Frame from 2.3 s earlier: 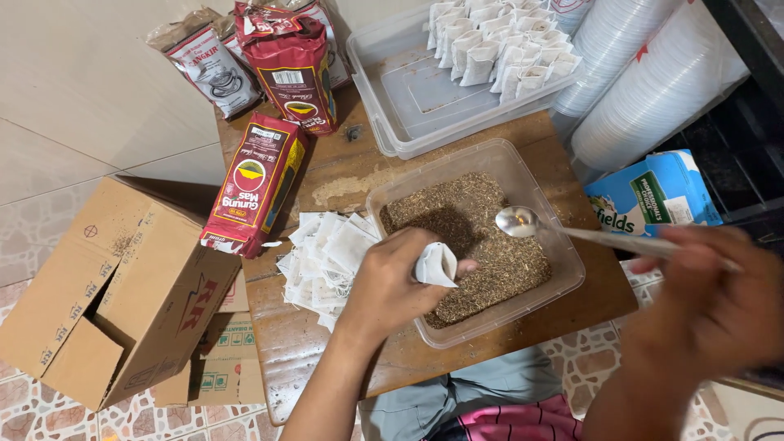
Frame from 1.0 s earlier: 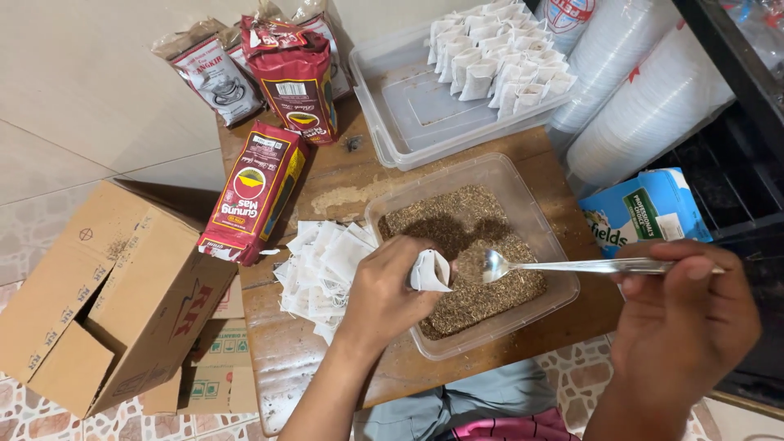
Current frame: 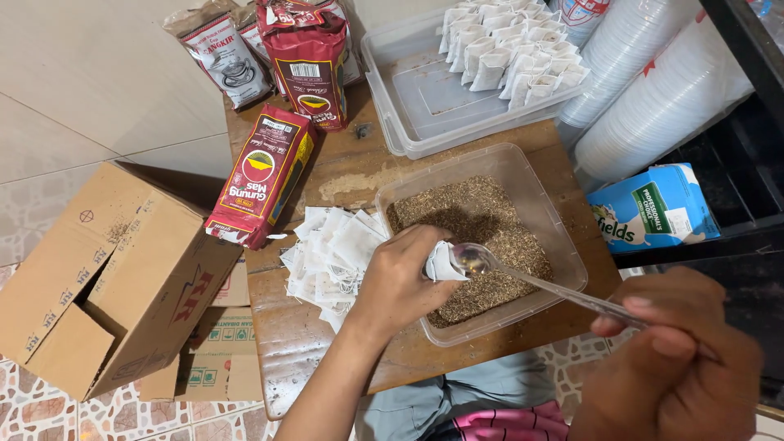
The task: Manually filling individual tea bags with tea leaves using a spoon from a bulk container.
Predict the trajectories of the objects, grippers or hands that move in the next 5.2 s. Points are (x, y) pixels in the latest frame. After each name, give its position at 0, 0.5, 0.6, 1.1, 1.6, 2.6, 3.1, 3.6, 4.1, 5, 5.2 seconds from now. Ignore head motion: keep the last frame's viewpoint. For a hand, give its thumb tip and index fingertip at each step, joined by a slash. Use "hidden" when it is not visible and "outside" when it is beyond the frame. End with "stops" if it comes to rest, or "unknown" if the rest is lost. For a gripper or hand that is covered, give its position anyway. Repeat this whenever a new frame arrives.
long metal spoon: (570, 295) (558, 248) (563, 243) (565, 255) (564, 217) (605, 232) (584, 238) (577, 252) (592, 264) (547, 273) (574, 275)
white paper tea bag: (445, 262) (456, 250) (461, 251) (466, 252) (424, 223) (434, 241) (447, 249) (454, 256) (462, 261) stops
left hand: (465, 271)/(449, 245) (476, 285)/(461, 235) (455, 256)/(460, 231) (450, 243)/(457, 245) (402, 214)/(415, 210) (467, 268)/(446, 224) (474, 275)/(467, 218) (479, 282)/(472, 225) (472, 274)/(473, 240) (474, 283)/(478, 226) (458, 278)/(479, 227)
right hand: (670, 329)/(639, 300) (650, 249)/(629, 244) (663, 239)/(641, 235) (670, 262)/(644, 255) (626, 217)/(608, 213) (692, 221)/(670, 229) (684, 230)/(662, 235) (652, 234)/(627, 235) (668, 257)/(655, 250) (585, 268)/(572, 264) (640, 275)/(628, 262)

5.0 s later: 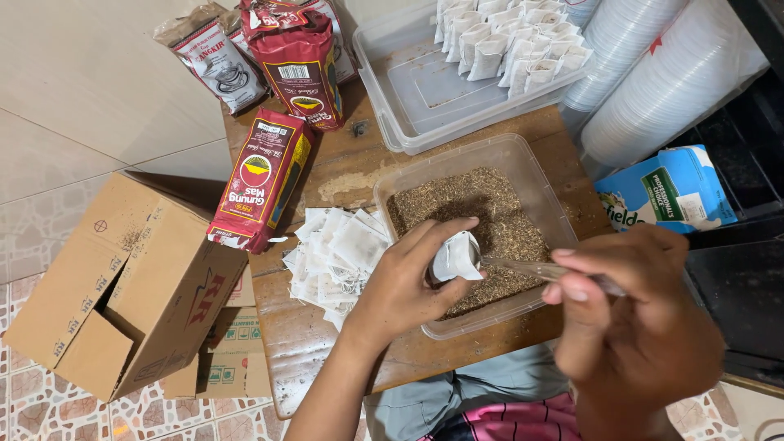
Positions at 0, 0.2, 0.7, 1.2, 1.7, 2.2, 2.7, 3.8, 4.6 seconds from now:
long metal spoon: (539, 269) (568, 270) (611, 235) (506, 260) (600, 237) (523, 271) (622, 249) (559, 268) (531, 250)
white paper tea bag: (457, 258) (456, 257) (441, 249) (417, 232) (430, 241) (445, 248) (431, 240) (434, 234) (428, 227)
left hand: (472, 279)/(473, 221) (456, 275)/(474, 222) (450, 269)/(458, 214) (448, 242)/(429, 191) (444, 254)/(443, 204) (447, 263)/(457, 216) (438, 255)/(441, 207) (429, 248)/(447, 207) (446, 233)/(435, 195)
right hand: (578, 264)/(565, 260) (635, 270)/(625, 256) (712, 235)/(683, 228) (554, 254)/(539, 249) (716, 227)/(693, 231) (578, 281)/(565, 272) (763, 263)/(726, 255) (626, 274)/(611, 265) (589, 229)/(566, 235)

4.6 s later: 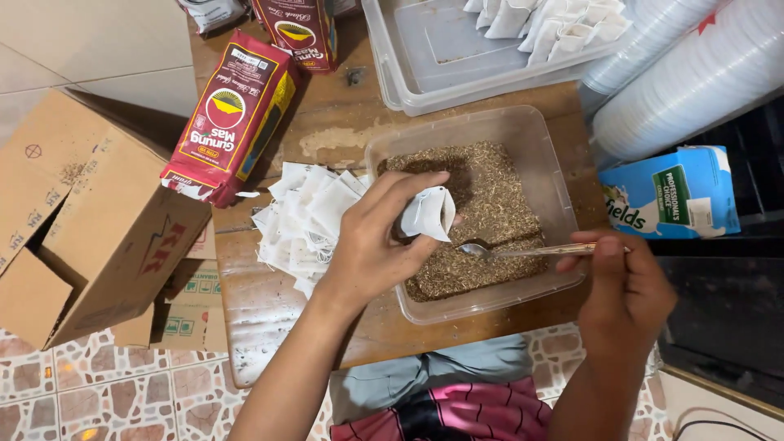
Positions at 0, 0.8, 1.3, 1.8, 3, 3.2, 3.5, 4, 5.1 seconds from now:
long metal spoon: (537, 251) (601, 239) (552, 264) (584, 318) (598, 330) (590, 342) (559, 326) (640, 329) (520, 298)
white paper tea bag: (429, 214) (431, 225) (436, 233) (436, 234) (431, 236) stops
left hand: (449, 223)/(443, 177) (441, 246)/(450, 192) (446, 242)/(457, 199) (443, 242)/(457, 205) (422, 248)/(457, 208) (421, 248)/(456, 209) (430, 242)/(455, 208) (432, 244)/(456, 207) (473, 243)/(459, 209)
right hand: (610, 238)/(578, 239) (731, 223)/(680, 228) (622, 227)/(593, 223) (689, 281)/(667, 259) (678, 311)/(645, 281) (655, 330)/(629, 290) (620, 330)/(604, 288) (727, 326)/(677, 296) (602, 262)/(621, 246)

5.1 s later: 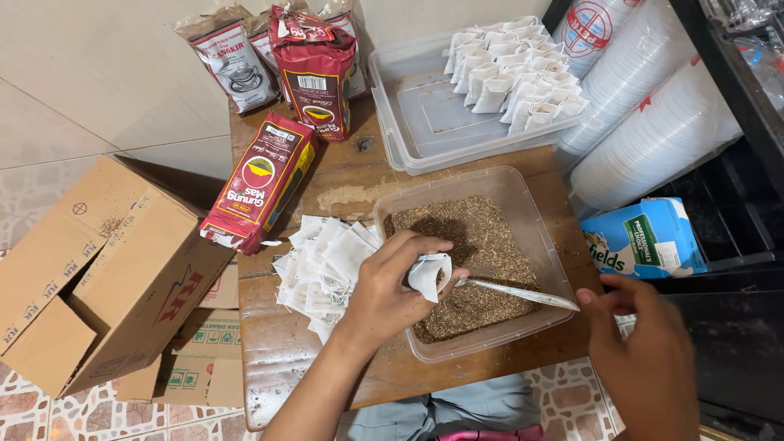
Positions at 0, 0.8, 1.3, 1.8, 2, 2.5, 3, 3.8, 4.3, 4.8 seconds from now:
white paper tea bag: (430, 276) (451, 262) (462, 272) (474, 305) (516, 256) (521, 304) (609, 313) (564, 306) (528, 253) (542, 224)
left hand: (465, 277)/(451, 247) (463, 291)/(450, 241) (450, 271)/(454, 261) (397, 261)/(418, 234) (374, 252)/(395, 231) (373, 249)/(394, 231) (376, 246)/(396, 230) (371, 248)/(389, 231) stops
right hand: (583, 295)/(600, 282) (477, 271)/(472, 265) (459, 280)/(470, 257) (500, 296)/(505, 297) (528, 267)/(536, 275) (544, 290)/(563, 276) (563, 285)/(573, 293) (576, 263)/(590, 275) (594, 246)/(582, 259) (561, 222)/(573, 224)

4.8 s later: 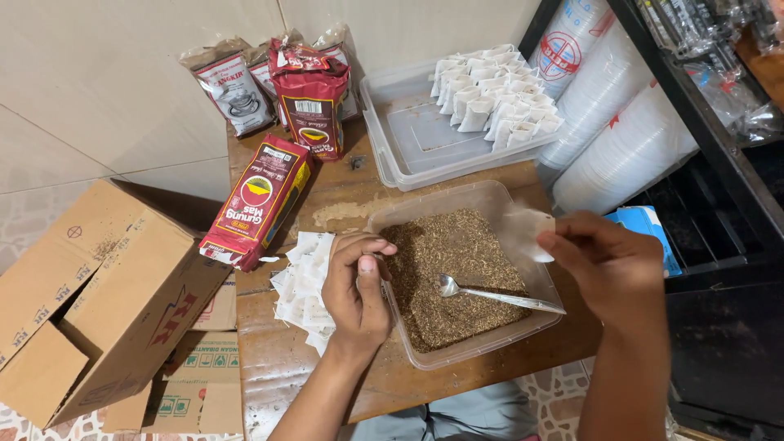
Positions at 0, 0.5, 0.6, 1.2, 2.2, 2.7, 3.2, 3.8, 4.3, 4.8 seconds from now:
long metal spoon: (500, 296) (500, 296) (500, 296) (500, 296) (500, 296) (500, 296) (480, 294) (519, 288) (559, 289) (536, 290)
white paper tea bag: (527, 233) (487, 115) (476, 120) (478, 124) (470, 119) stops
white paper tea bag: hidden hidden hidden hidden (421, 267) (411, 259) (407, 257) (408, 256) (433, 265) (433, 268)
left hand: (366, 259)/(382, 246) (366, 259)/(382, 243) (360, 256)/(380, 241) (356, 252)/(377, 238) (431, 275)/(419, 229) (420, 264)/(411, 222) (420, 261)/(407, 221) (422, 262)/(404, 217) (448, 292)/(422, 223) (450, 294)/(424, 224)
right hand: (545, 231)/(556, 233) (513, 103)/(505, 111) (495, 114)/(491, 117) (491, 129)/(491, 125) (511, 289)/(543, 264) (526, 316)/(546, 296) (508, 318)/(506, 304) (551, 299)/(549, 290) (608, 303)/(606, 294) (578, 303)/(569, 295)

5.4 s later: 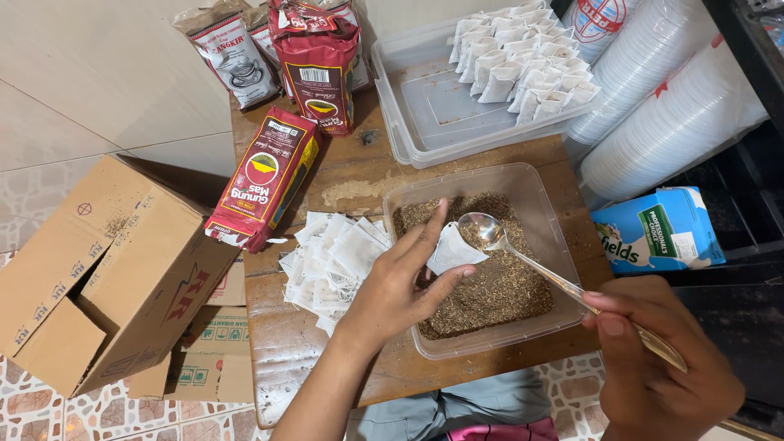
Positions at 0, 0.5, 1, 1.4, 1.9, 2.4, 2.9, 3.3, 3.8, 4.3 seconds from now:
long metal spoon: (566, 285) (582, 282) (566, 295) (533, 295) (518, 287) (496, 276) stops
white paper tea bag: (453, 250) (454, 249) (444, 265) (449, 271) (454, 270) (472, 265) (563, 235) (620, 227) (579, 202) (597, 170)
left hand: (468, 277)/(444, 204) (469, 277)/(445, 205) (441, 268)/(459, 233) (452, 274)/(458, 249) (462, 283)/(469, 249) (471, 293)/(470, 244) (389, 253)/(418, 218) (390, 250)/(416, 219) stops
right hand: (608, 304)/(594, 298) (633, 309)/(614, 300) (594, 303)/(587, 295) (595, 306)/(596, 309) (480, 285)/(476, 276) (497, 268)/(499, 267) (578, 227)/(587, 237) (606, 216)/(601, 221) (607, 211)/(616, 210) (615, 151)/(612, 152)

